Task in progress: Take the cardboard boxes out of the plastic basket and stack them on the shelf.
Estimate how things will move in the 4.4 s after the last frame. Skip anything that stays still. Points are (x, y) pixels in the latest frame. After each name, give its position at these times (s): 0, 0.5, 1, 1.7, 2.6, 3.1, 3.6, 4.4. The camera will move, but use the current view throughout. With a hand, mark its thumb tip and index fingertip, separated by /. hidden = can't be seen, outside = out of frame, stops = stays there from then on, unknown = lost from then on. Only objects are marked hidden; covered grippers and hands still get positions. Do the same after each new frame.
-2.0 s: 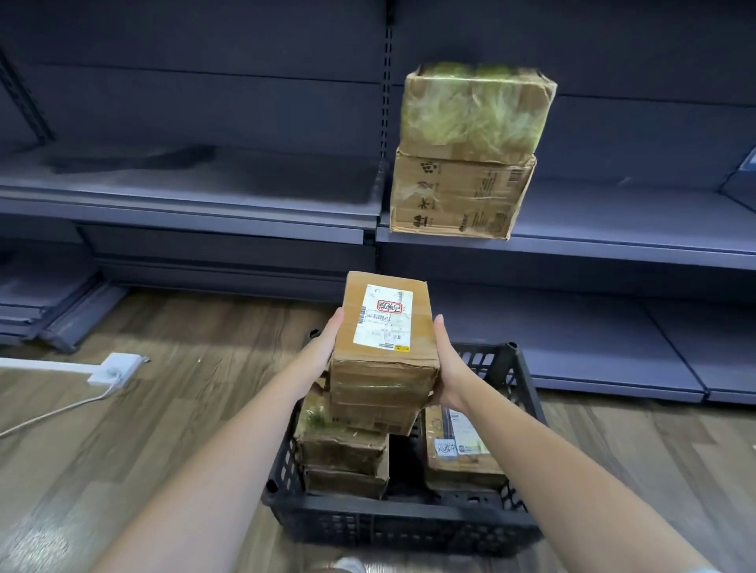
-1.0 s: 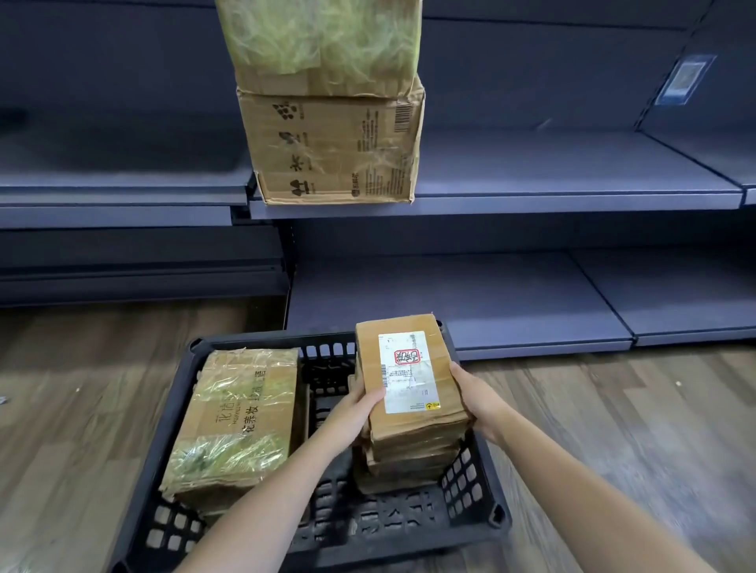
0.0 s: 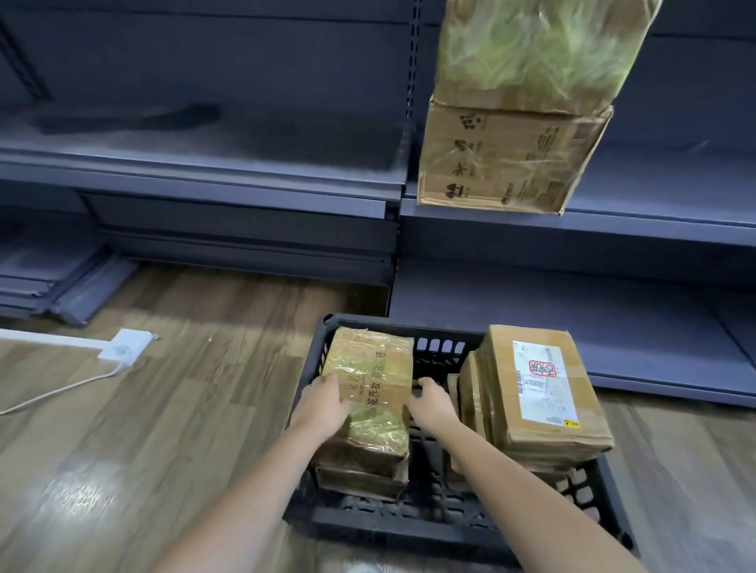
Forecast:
yellow-taped box with green label: (367, 396) (367, 397) (419, 341) (443, 336) (551, 341) (564, 372) (573, 365) (573, 365)
small plain cardboard box with white label: (360, 480) (360, 480) (360, 480) (360, 480) (360, 480) (360, 480) (360, 480) (368, 419)
left hand: (345, 398)/(339, 378) (338, 389)/(338, 384) (332, 317)/(346, 300) (426, 348)/(406, 297) (502, 298)/(501, 269) (537, 352)/(509, 311) (419, 342)/(403, 316) (347, 424)/(335, 419)
right hand: (405, 392)/(415, 383) (403, 405)/(396, 403) (481, 306)/(470, 326) (524, 301)/(499, 328) (607, 296)/(598, 299) (616, 341)/(613, 329) (478, 323)/(478, 287) (388, 452)/(390, 455)

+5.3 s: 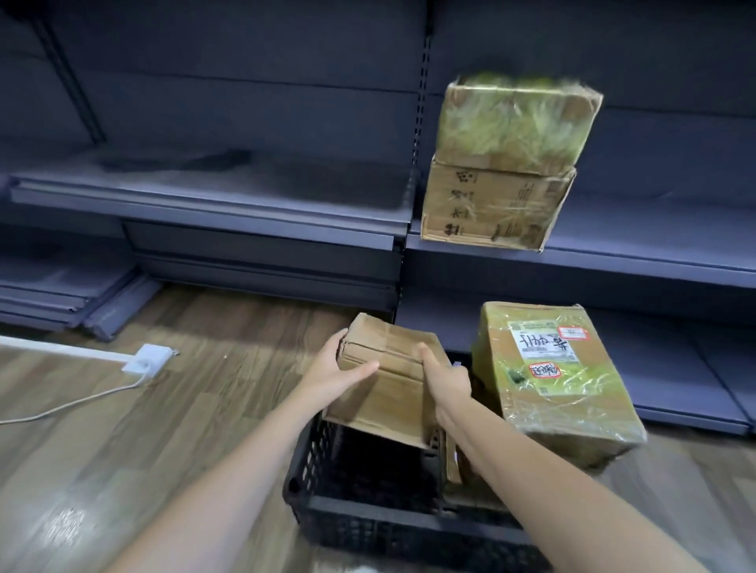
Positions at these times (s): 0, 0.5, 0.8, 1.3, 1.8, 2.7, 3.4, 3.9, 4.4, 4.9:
yellow-taped box with green label: (553, 378) (553, 378) (553, 378) (553, 378) (553, 378) (553, 378) (553, 378) (542, 378) (507, 358) (452, 400)
small plain cardboard box with white label: (387, 380) (389, 356) (400, 358) (381, 373) (379, 420) (374, 427) (377, 449) stops
left hand: (379, 359)/(348, 325) (341, 302)/(336, 315) (376, 307)/(360, 308) (343, 326)/(327, 337) (379, 408)/(342, 372) (362, 441)/(350, 397) (389, 355)/(390, 350) (530, 376)/(506, 371) (468, 350)/(462, 321) (429, 342)/(452, 331)
right hand: (425, 343)/(449, 363) (403, 346)/(424, 302) (430, 303)/(440, 297) (413, 354)/(424, 326) (403, 415)/(396, 405) (391, 443)/(410, 406) (403, 336)/(406, 314) (581, 385)/(603, 380) (546, 358)/(572, 339) (476, 354)/(484, 351)

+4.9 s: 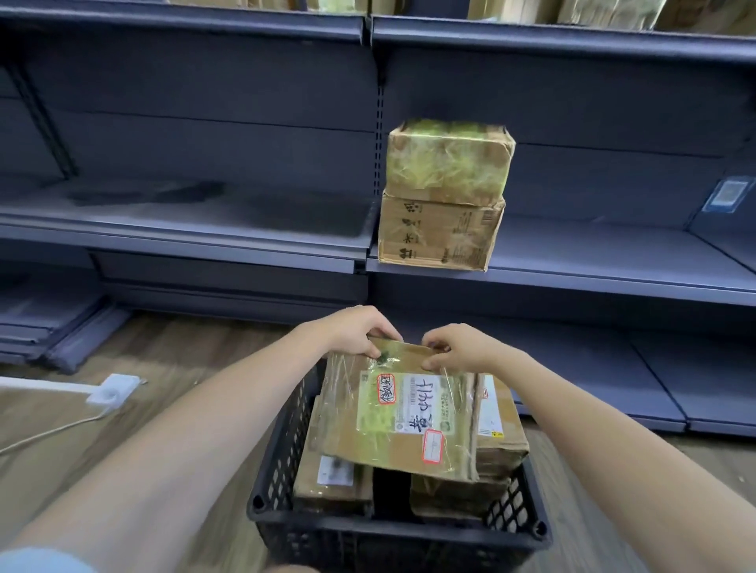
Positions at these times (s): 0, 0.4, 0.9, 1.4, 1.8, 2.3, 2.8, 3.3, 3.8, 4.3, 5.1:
yellow-taped box with green label: (402, 408) (379, 352) (345, 404) (341, 411) (341, 411) (315, 427) stops
yellow-taped box with white label and blue sticker: (449, 162) (449, 162) (449, 162) (449, 162) (449, 162) (449, 162) (447, 161) (437, 168) (398, 314) (400, 337) (395, 355)
left hand: (378, 355)/(400, 345) (364, 336)/(308, 319) (331, 404)/(312, 376) (326, 419)/(303, 384) (325, 416)/(325, 412) (385, 272)/(379, 260) (408, 178)/(369, 153) (383, 180)/(369, 152) (346, 303)/(334, 286) (356, 324)/(333, 296) (360, 363)/(350, 327)
right hand: (420, 364)/(427, 361) (419, 342)/(427, 359) (373, 414)/(375, 416) (358, 437)/(365, 412) (371, 422)/(379, 396) (469, 292)/(468, 281) (488, 200)/(524, 178) (474, 196)/(503, 168) (420, 321)/(465, 284) (439, 318)/(470, 281) (423, 303)/(430, 285)

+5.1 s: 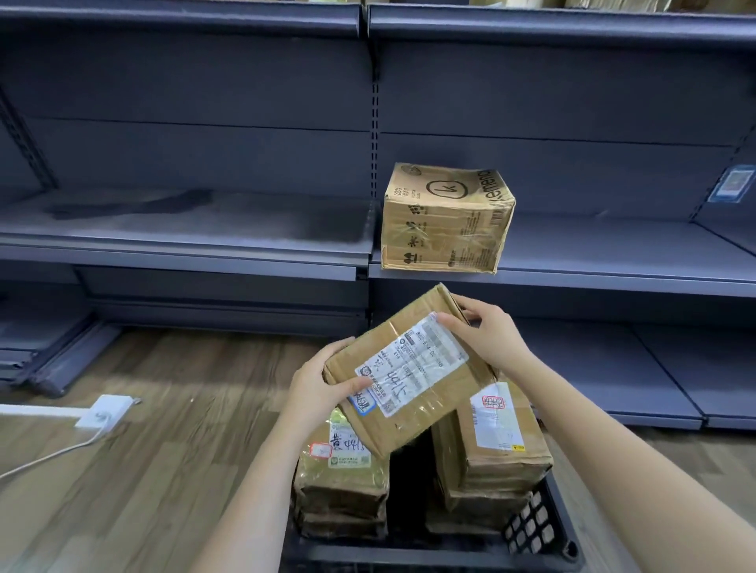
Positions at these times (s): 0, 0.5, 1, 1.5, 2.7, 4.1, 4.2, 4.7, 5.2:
yellow-taped box with white label and blue sticker: (409, 370) (365, 378) (343, 415) (345, 418) (341, 412) stops
printed Kemen cardboard box: (445, 220) (445, 220) (445, 220) (445, 220) (450, 216) (492, 366) (490, 374) (481, 390) (474, 396)
left hand: (371, 381)/(358, 342) (339, 378)/(319, 395) (324, 417)/(294, 428) (328, 419)/(299, 402) (407, 222)/(386, 205) (427, 357)/(413, 324) (426, 362)/(411, 330) (414, 350)/(407, 348) (405, 357)/(406, 361)
right hand: (437, 312)/(441, 292) (395, 361)/(398, 348) (370, 413)/(363, 394) (368, 410)/(368, 390) (486, 244)/(496, 219) (552, 317)/(570, 358) (551, 321)/(545, 345) (541, 359)/(524, 368) (535, 360)/(515, 363)

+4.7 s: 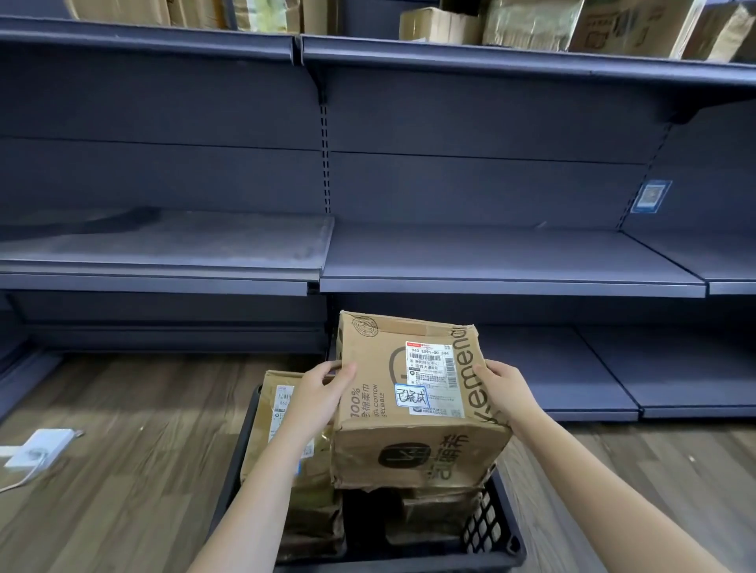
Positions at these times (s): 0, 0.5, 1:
printed Kemen cardboard box: (416, 396) (412, 402) (396, 413)
left hand: (353, 361)/(349, 360) (348, 369)/(351, 372) (332, 396)/(330, 393)
right hand: (475, 363)/(460, 372) (470, 364)/(454, 368) (444, 375)/(440, 362)

